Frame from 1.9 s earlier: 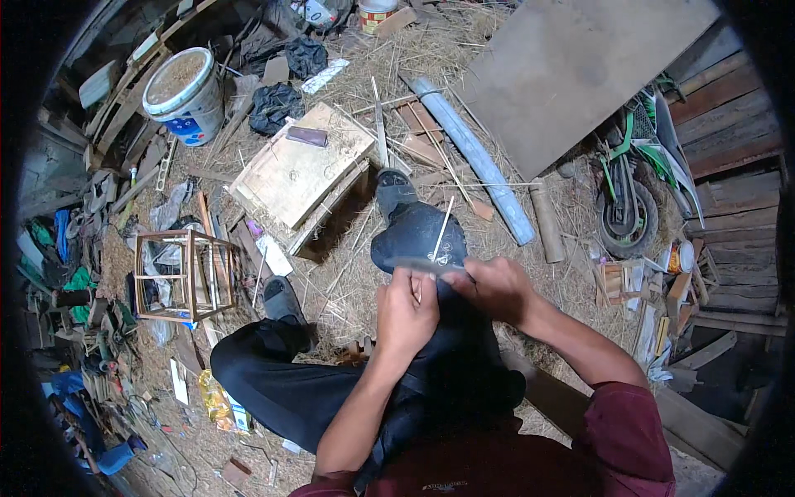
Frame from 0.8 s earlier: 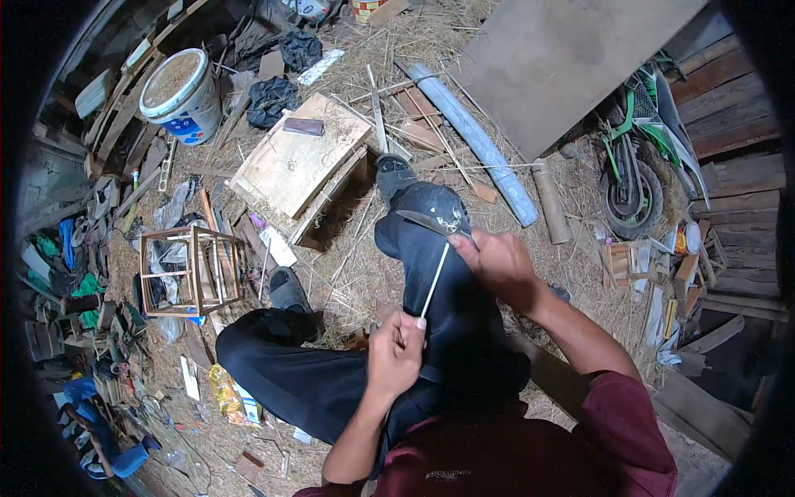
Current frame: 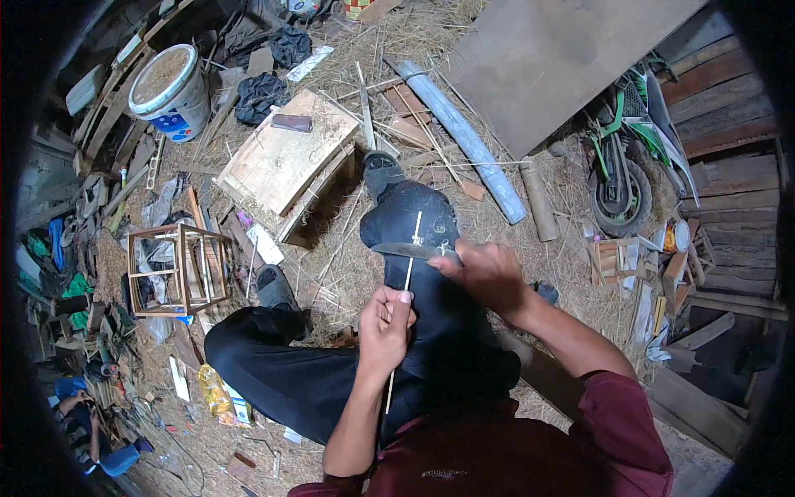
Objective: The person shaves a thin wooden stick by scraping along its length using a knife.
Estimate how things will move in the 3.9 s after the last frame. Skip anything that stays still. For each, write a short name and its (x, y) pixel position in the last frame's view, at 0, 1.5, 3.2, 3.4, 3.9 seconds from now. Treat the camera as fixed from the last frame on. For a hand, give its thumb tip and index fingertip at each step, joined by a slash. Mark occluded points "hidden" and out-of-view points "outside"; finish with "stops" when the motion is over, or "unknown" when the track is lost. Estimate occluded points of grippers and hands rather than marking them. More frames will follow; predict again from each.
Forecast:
thin wooden stick: (405, 296) (415, 304) (159, 249) (156, 235) (157, 230)
knife with black handle: (432, 253) (443, 220) (214, 216) (223, 192) (220, 166)
left hand: (407, 293)/(407, 303) (411, 305)/(409, 311) (132, 247)/(128, 242) (124, 239)/(126, 235) (124, 242)/(127, 236)
right hand: (436, 263)/(470, 264) (444, 231)/(470, 243) (214, 255)/(218, 252) (222, 233)/(225, 230) (223, 206)/(227, 202)

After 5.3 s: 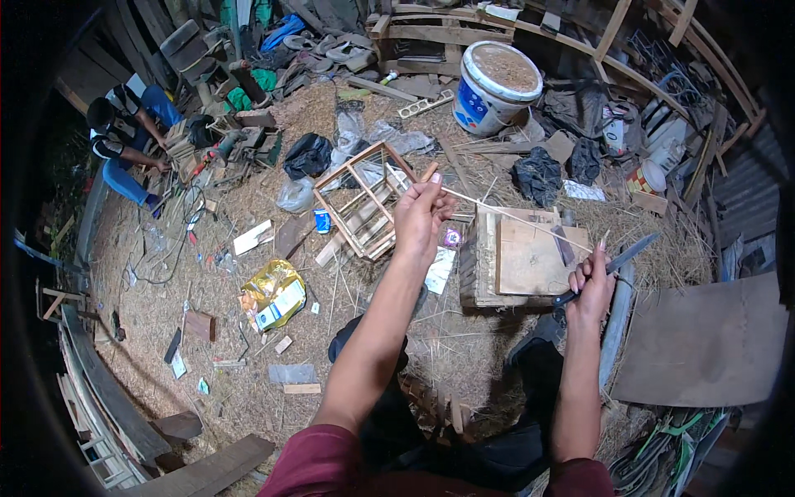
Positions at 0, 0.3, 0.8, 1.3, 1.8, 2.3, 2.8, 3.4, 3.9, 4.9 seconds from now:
left hand: (433, 176)/(435, 186) (430, 179)/(435, 191) (421, 178)/(425, 184) stops
right hand: (602, 245)/(596, 264) (603, 246)/(599, 270) (591, 243)/(586, 253) (589, 243)/(585, 237) (589, 244)/(592, 234) (589, 246)/(592, 235) (591, 247)/(594, 235) (592, 245)/(593, 238) stops

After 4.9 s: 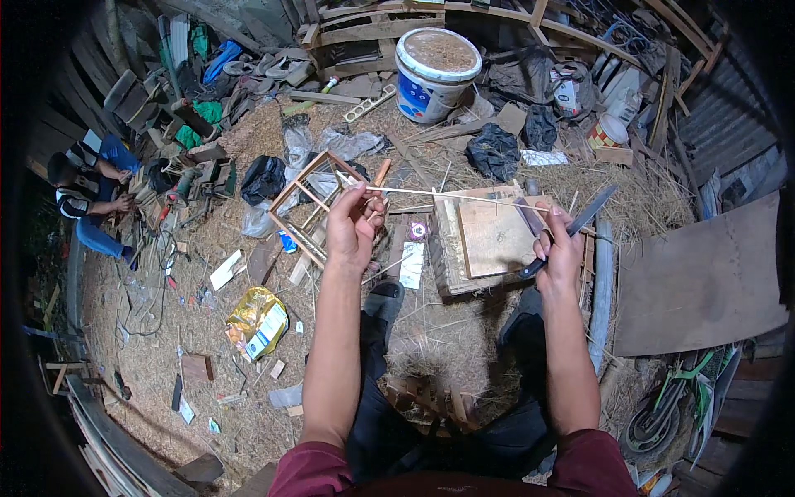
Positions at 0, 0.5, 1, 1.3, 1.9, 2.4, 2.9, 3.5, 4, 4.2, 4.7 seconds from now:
thin wooden stick: (455, 196) (500, 213) (591, 330) (585, 345) (595, 357) (493, 365) (582, 355) (525, 385) (517, 340) (589, 338) (586, 353)
knife with black handle: (571, 230) (607, 234) (661, 303) (570, 372) (574, 375) (585, 366) (570, 372) (578, 368) (592, 363) (571, 378) (578, 373)
left hand: (356, 184)/(367, 189) (407, 215)/(414, 206) (544, 356)/(542, 370) (552, 362)/(547, 370) (548, 384)/(544, 388) (439, 401)/(435, 411) (561, 362)/(555, 373) (476, 406)/(465, 419) (450, 387)/(443, 402) (537, 366)/(533, 377) (532, 386)/(526, 391)
right hand: (555, 208)/(552, 210) (592, 215)/(588, 211) (657, 293)/(662, 288) (571, 380)/(573, 384) (573, 381)/(575, 389) (585, 376)/(581, 387) (570, 379)/(571, 384) (577, 377)/(575, 385) (589, 379)/(576, 386) (576, 383)/(571, 390) (575, 379)/(573, 388)

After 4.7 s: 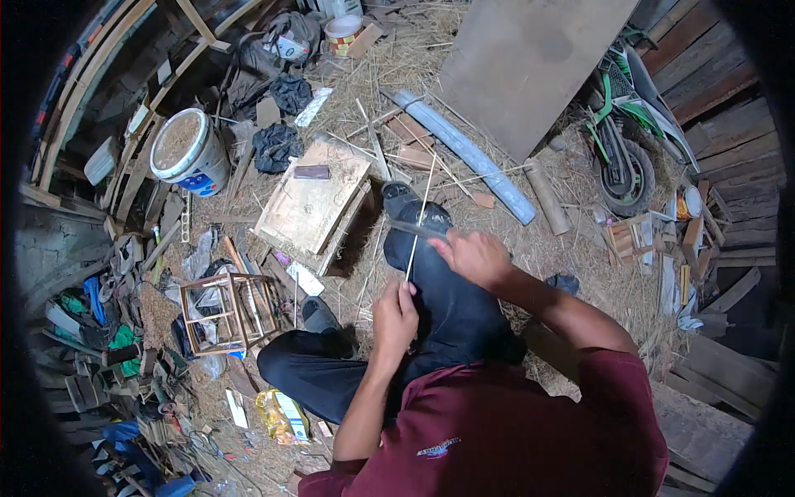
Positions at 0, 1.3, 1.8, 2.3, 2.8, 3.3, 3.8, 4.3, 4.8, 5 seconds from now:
thin wooden stick: (421, 219) (416, 253) (381, 273) (416, 202) (400, 275) (426, 213) (407, 224) (428, 235) (303, 315) (199, 263)
knife with black handle: (437, 236) (438, 232) (459, 195) (428, 250) (434, 226) (434, 242) (440, 214) (438, 239) (458, 203) (392, 193)
left hand: (401, 288)/(407, 293) (399, 317)/(405, 323) (372, 341)/(381, 347) (406, 256)/(408, 261) (385, 338)/(387, 348) (413, 277)/(418, 287) (393, 296)/(398, 306) (411, 296)/(420, 307) (309, 362)/(319, 366) (248, 318)/(254, 311)
right hand: (434, 246)/(456, 247) (438, 243)/(461, 247) (458, 206)/(462, 220) (428, 257)/(452, 254) (440, 235)/(460, 239) (434, 248)/(455, 248) (447, 222)/(458, 229) (438, 250)/(459, 249) (448, 221)/(460, 230) (374, 218)/(386, 219)

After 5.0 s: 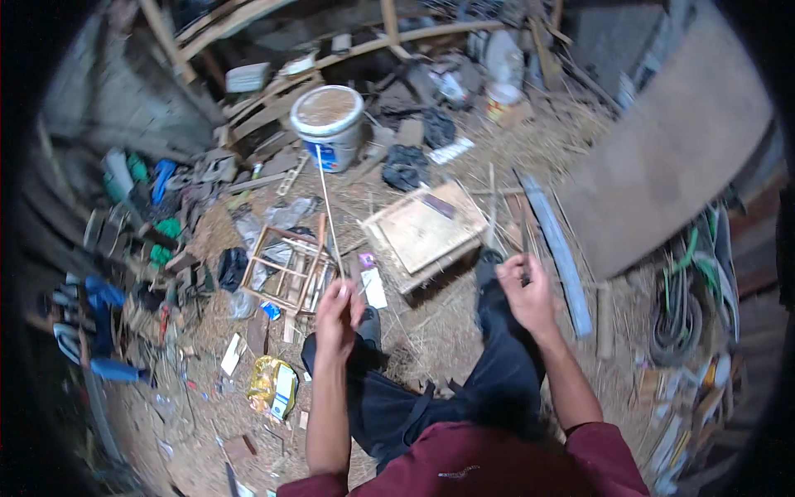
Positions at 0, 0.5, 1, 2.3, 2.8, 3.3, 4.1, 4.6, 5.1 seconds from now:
thin wooden stick: (330, 216) (320, 187) (326, 208) (342, 218) (343, 221) (344, 218) (339, 221) (326, 229) (314, 216)
knife with black handle: (524, 255) (399, 201) (398, 227) (439, 202) (435, 202) (439, 200) (406, 236) (394, 248) (401, 239)
left hand: (347, 287)/(353, 284) (354, 211)/(362, 207) (319, 208)/(326, 202) (285, 225)/(285, 221) (286, 228)/(291, 225) (285, 227)/(294, 223) (336, 218)/(334, 215) (314, 220)/(323, 215) (290, 232)/(317, 215)
right hand: (503, 266)/(508, 272) (384, 225)/(385, 227) (386, 246)/(387, 256) (424, 204)/(421, 217) (419, 203)/(419, 220) (424, 200)/(423, 216) (391, 249)/(396, 250) (386, 258)/(390, 256) (386, 250)/(391, 252)

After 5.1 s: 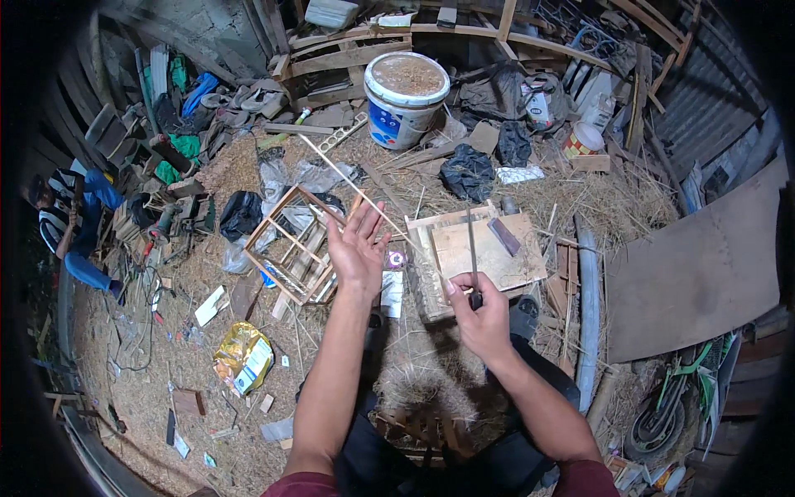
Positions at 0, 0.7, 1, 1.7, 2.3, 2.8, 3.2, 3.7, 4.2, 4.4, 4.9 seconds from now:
thin wooden stick: (373, 205) (432, 205) (484, 236) (534, 411) (558, 377) (564, 369) (502, 413) (568, 374) (535, 395) (566, 376) (565, 387)
knife with black handle: (475, 276) (513, 232) (562, 244) (567, 379) (564, 389) (551, 397) (568, 390) (561, 397) (546, 408) (559, 400) (554, 393)
left hand: (332, 212)/(371, 201) (427, 224)/(437, 218) (467, 269)/(477, 255) (524, 421)/(518, 428) (530, 400)/(523, 410) (534, 391)/(527, 402) (460, 438)/(457, 450) (534, 400)/(525, 412) (493, 423)/(491, 436) (545, 394)/(539, 406) (532, 411)/(525, 424)
right hand: (453, 284)/(455, 286) (512, 244)/(513, 223) (555, 265)/(565, 235) (560, 404)/(571, 377) (559, 410)/(569, 379) (551, 419)/(559, 389) (564, 414)/(575, 386) (557, 420)/(565, 392) (542, 427)/(558, 396) (560, 412)/(563, 405) (557, 398)/(558, 404)

